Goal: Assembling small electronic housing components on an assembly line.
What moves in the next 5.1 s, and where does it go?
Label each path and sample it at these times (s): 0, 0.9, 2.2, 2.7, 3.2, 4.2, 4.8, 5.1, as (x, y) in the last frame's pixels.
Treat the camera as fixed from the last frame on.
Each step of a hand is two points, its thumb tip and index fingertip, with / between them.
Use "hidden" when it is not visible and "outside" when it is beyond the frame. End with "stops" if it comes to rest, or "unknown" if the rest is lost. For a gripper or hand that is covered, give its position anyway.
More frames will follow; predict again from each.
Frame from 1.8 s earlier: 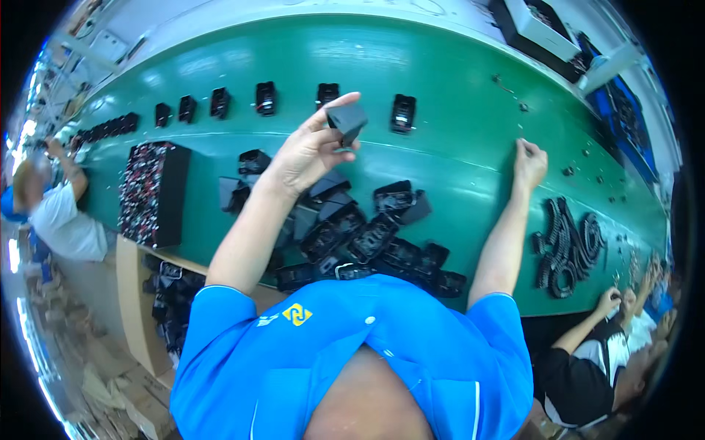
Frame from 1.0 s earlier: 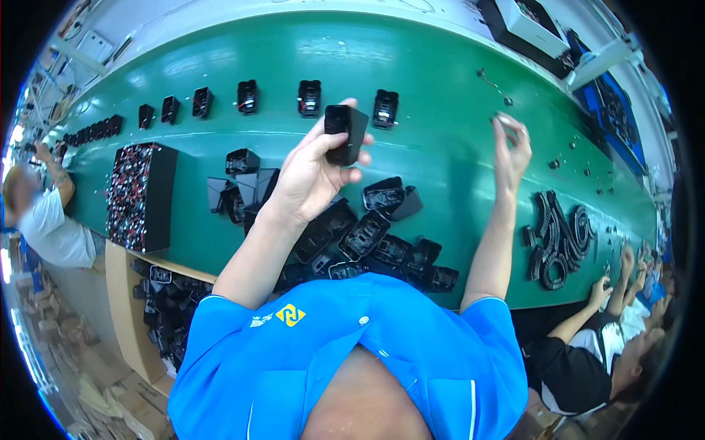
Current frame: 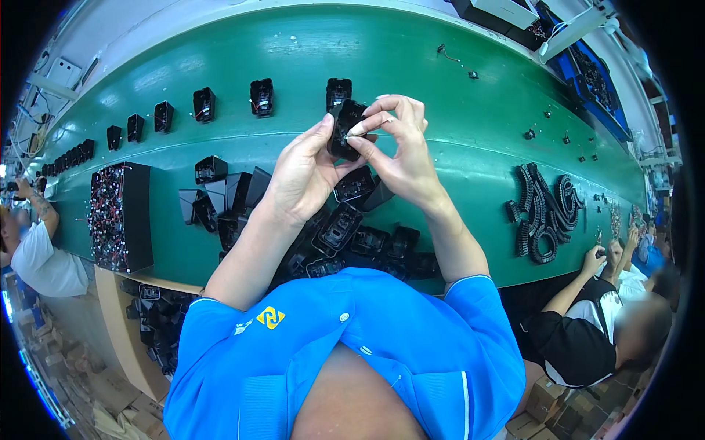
black plastic housing: (348, 129) (380, 130) (399, 104) (389, 103) stops
black plastic housing: (354, 185) (354, 185) (359, 184) (293, 134) (249, 259) (274, 168) (348, 146) (361, 135)
black plastic housing: (424, 265) (424, 265) (424, 265) (424, 265) (400, 244) (434, 203) stops
black plastic housing: (402, 243) (402, 243) (402, 243) (402, 243) (397, 214) (400, 204) stops
black plastic housing: (368, 241) (368, 241) (368, 241) (368, 241) (364, 219) (367, 215) stops
small wired component: (473, 75) (473, 75) (473, 75) (473, 75) (473, 75) (459, 71) (462, 90) (438, 152)
left hand: (324, 121)/(343, 119) (376, 160)/(369, 108) (356, 182)/(361, 162) (283, 145)/(286, 109) (251, 263)/(245, 245) (268, 164)/(288, 137) (340, 133)/(352, 113) (349, 127)/(360, 99)
right hand: (354, 146)/(357, 137) (367, 145)/(372, 127) (399, 122)/(402, 105) (404, 287)/(419, 260) (377, 262)/(385, 228) (447, 67)/(454, 67) (456, 90)/(456, 84) (374, 151)/(371, 149)

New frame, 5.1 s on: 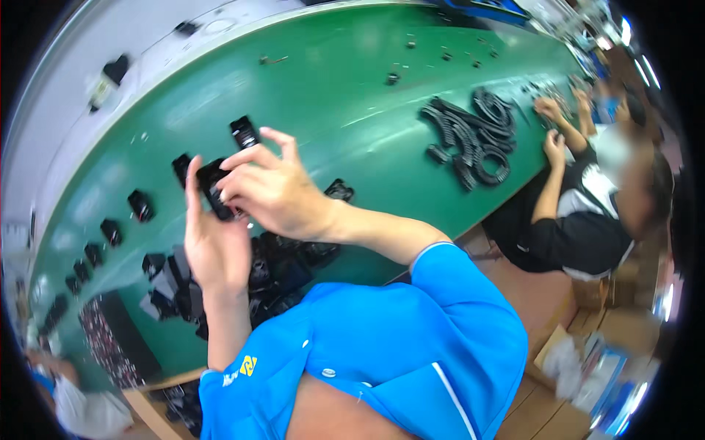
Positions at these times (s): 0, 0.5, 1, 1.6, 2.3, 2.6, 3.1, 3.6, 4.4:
black plastic housing: (218, 188) (206, 191) (245, 174) (287, 109) (286, 116) (266, 124) stops
black plastic housing: (273, 213) (273, 213) (273, 213) (273, 213) (273, 213) (278, 211) (235, 189) (218, 235) (189, 286)
small wired component: (392, 78) (392, 78) (392, 78) (392, 78) (392, 78) (379, 88) (394, 82) (318, 53) (106, 199)
left hand: (202, 190)/(205, 157) (225, 200)/(204, 167) (262, 202)/(234, 163) (255, 201)/(250, 179) (267, 213)/(286, 194) (269, 208)/(290, 189) (237, 194)/(241, 168) (224, 234)/(210, 203) (204, 269)/(186, 245)
right hand: (237, 194)/(230, 196) (233, 196)/(237, 193) (262, 193)/(249, 177) (299, 126)/(294, 112) (307, 118)/(304, 94) (376, 87)/(384, 75) (382, 82)/(387, 78) (310, 60)/(306, 57) (143, 164)/(138, 165)

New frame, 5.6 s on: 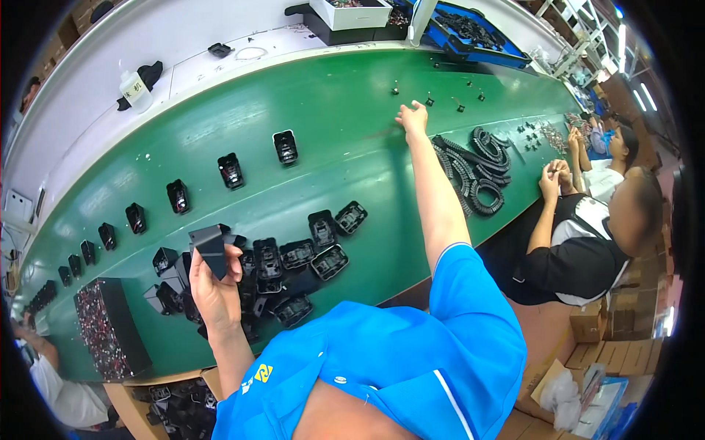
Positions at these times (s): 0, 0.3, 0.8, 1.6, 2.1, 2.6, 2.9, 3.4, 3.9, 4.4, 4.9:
black plastic housing: (210, 250) (238, 238) (253, 226) (256, 205) (252, 201) (254, 198) (255, 195) (284, 187) (270, 182) (325, 135) (310, 137)
small wired component: (414, 106) (396, 94) (318, 112) (267, 209) (268, 205) (276, 197) (265, 204) hidden hidden hidden hidden
left hand: (202, 256)/(210, 234) (232, 242)/(254, 212) (250, 235)/(271, 204) (243, 208)/(241, 181) (250, 206)/(250, 184) (246, 202)/(255, 181) (246, 206)/(249, 187) (290, 214)/(266, 182) (270, 208)/(261, 190) (230, 233)/(218, 216) (218, 226)/(211, 209)
right hand: (409, 97)/(418, 97) (394, 87)/(396, 94) (326, 109)/(319, 106) (277, 214)/(271, 209) (277, 210)/(272, 205) (278, 205)/(276, 198) (275, 210)/(273, 203) (287, 210)/(285, 198) (279, 217)/(278, 193) (335, 151)/(332, 138) (333, 123)/(334, 107)

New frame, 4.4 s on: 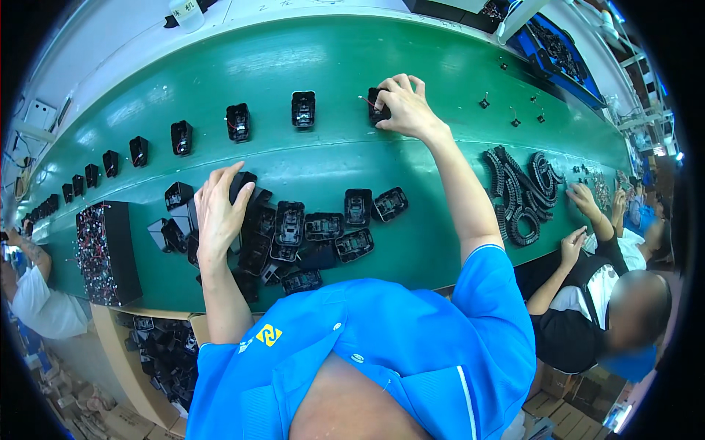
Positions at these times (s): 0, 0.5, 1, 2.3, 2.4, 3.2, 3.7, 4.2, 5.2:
black plastic housing: (379, 106) (357, 104) stops
black plastic housing: (242, 187) (231, 175) (231, 172) (276, 172) (283, 176) (287, 161) (299, 153) (299, 154) (320, 140)
small wired component: (484, 103) (484, 103) (483, 104) (332, 117) (281, 180) (309, 171) (306, 165) (303, 165) hidden
left hand: (246, 186)/(238, 164) (235, 175)/(232, 155) (229, 172)/(245, 140) (268, 155)/(277, 125) (273, 156)/(282, 124) (299, 157)/(291, 127) (290, 153)/(283, 126) (283, 150)/(285, 130) (324, 173)/(299, 133)
right hand: (384, 124)/(385, 109) (390, 94)/(396, 77) (479, 100)/(484, 101) (361, 114)/(365, 110) (317, 166)/(315, 161) (326, 170)/(322, 162) (317, 168)/(317, 160) (317, 168)/(315, 162) (325, 167)/(327, 149)

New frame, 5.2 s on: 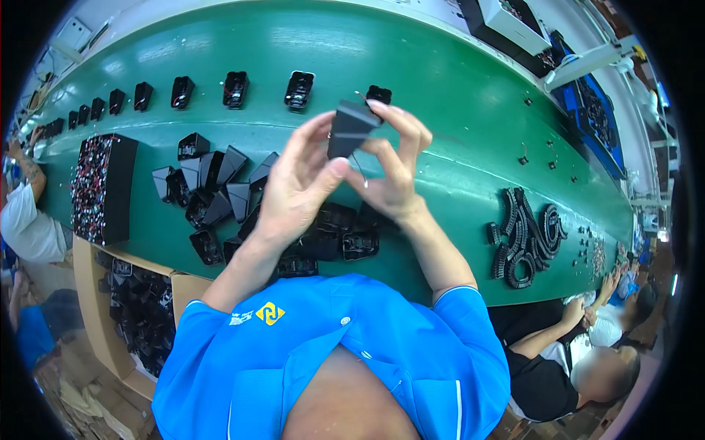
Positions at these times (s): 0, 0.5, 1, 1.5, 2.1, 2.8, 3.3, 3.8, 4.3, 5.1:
black plastic housing: (351, 130) (451, 123) (445, 124) (439, 118) stops
black plastic housing: (193, 146) (193, 146) (193, 146) (204, 139) (246, 142) (375, 155) (361, 143) (380, 143) (390, 140) (392, 130)
small wired component: (523, 159) (523, 159) (523, 159) (525, 149) (527, 137) (485, 130) (430, 154) (392, 154) hidden hidden
left hand: (342, 163)/(328, 117) (188, 155)/(187, 138) (183, 143)/(187, 123) (197, 137)/(200, 128) (237, 140)/(266, 121) (365, 143)/(373, 115) (352, 132)/(373, 110) (354, 132)/(371, 103) (386, 150)/(377, 115) (341, 160)/(331, 119)
right hand: (343, 159)/(351, 141) (440, 139)/(445, 128) (435, 140)/(439, 126) (522, 139)/(538, 146) (522, 139)/(523, 137) (463, 137)/(469, 128) (411, 155)/(424, 154) (376, 160)/(389, 162) (387, 160)/(394, 155) (392, 158)/(396, 141)

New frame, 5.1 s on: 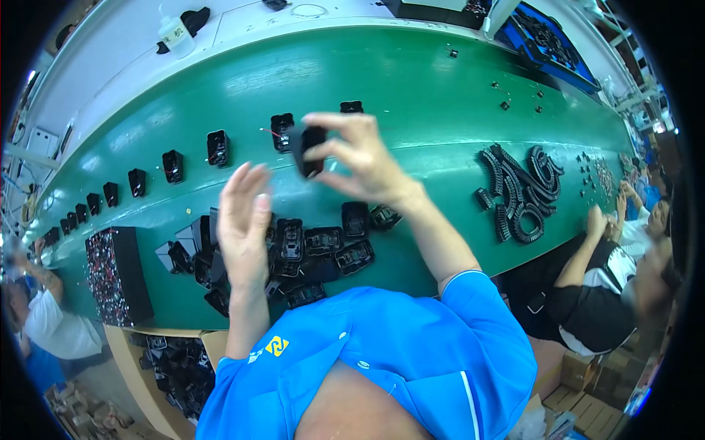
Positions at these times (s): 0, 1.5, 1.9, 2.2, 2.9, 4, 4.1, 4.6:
black plastic housing: (308, 150) (418, 115) stops
black plastic housing: (165, 256) (141, 279) (153, 254) (241, 205) (243, 215) (317, 180) (325, 172) (306, 169)
small wired component: (506, 106) (504, 100) (479, 114) (448, 174) (443, 180) hidden hidden hidden
left hand: (267, 197)/(249, 165) (146, 270)/(140, 275) (141, 254)/(145, 238) (204, 198)/(249, 163) (219, 206)/(248, 173) (321, 190)/(288, 152) (326, 196)/(302, 154) (303, 186)/(294, 162)
right hand: (321, 173)/(314, 158) (500, 103)/(498, 105) (474, 117)/(478, 113) (447, 172)/(451, 168) (454, 180)/(454, 177) (323, 186)/(316, 178) (326, 184)/(325, 176) (310, 204)/(315, 186)

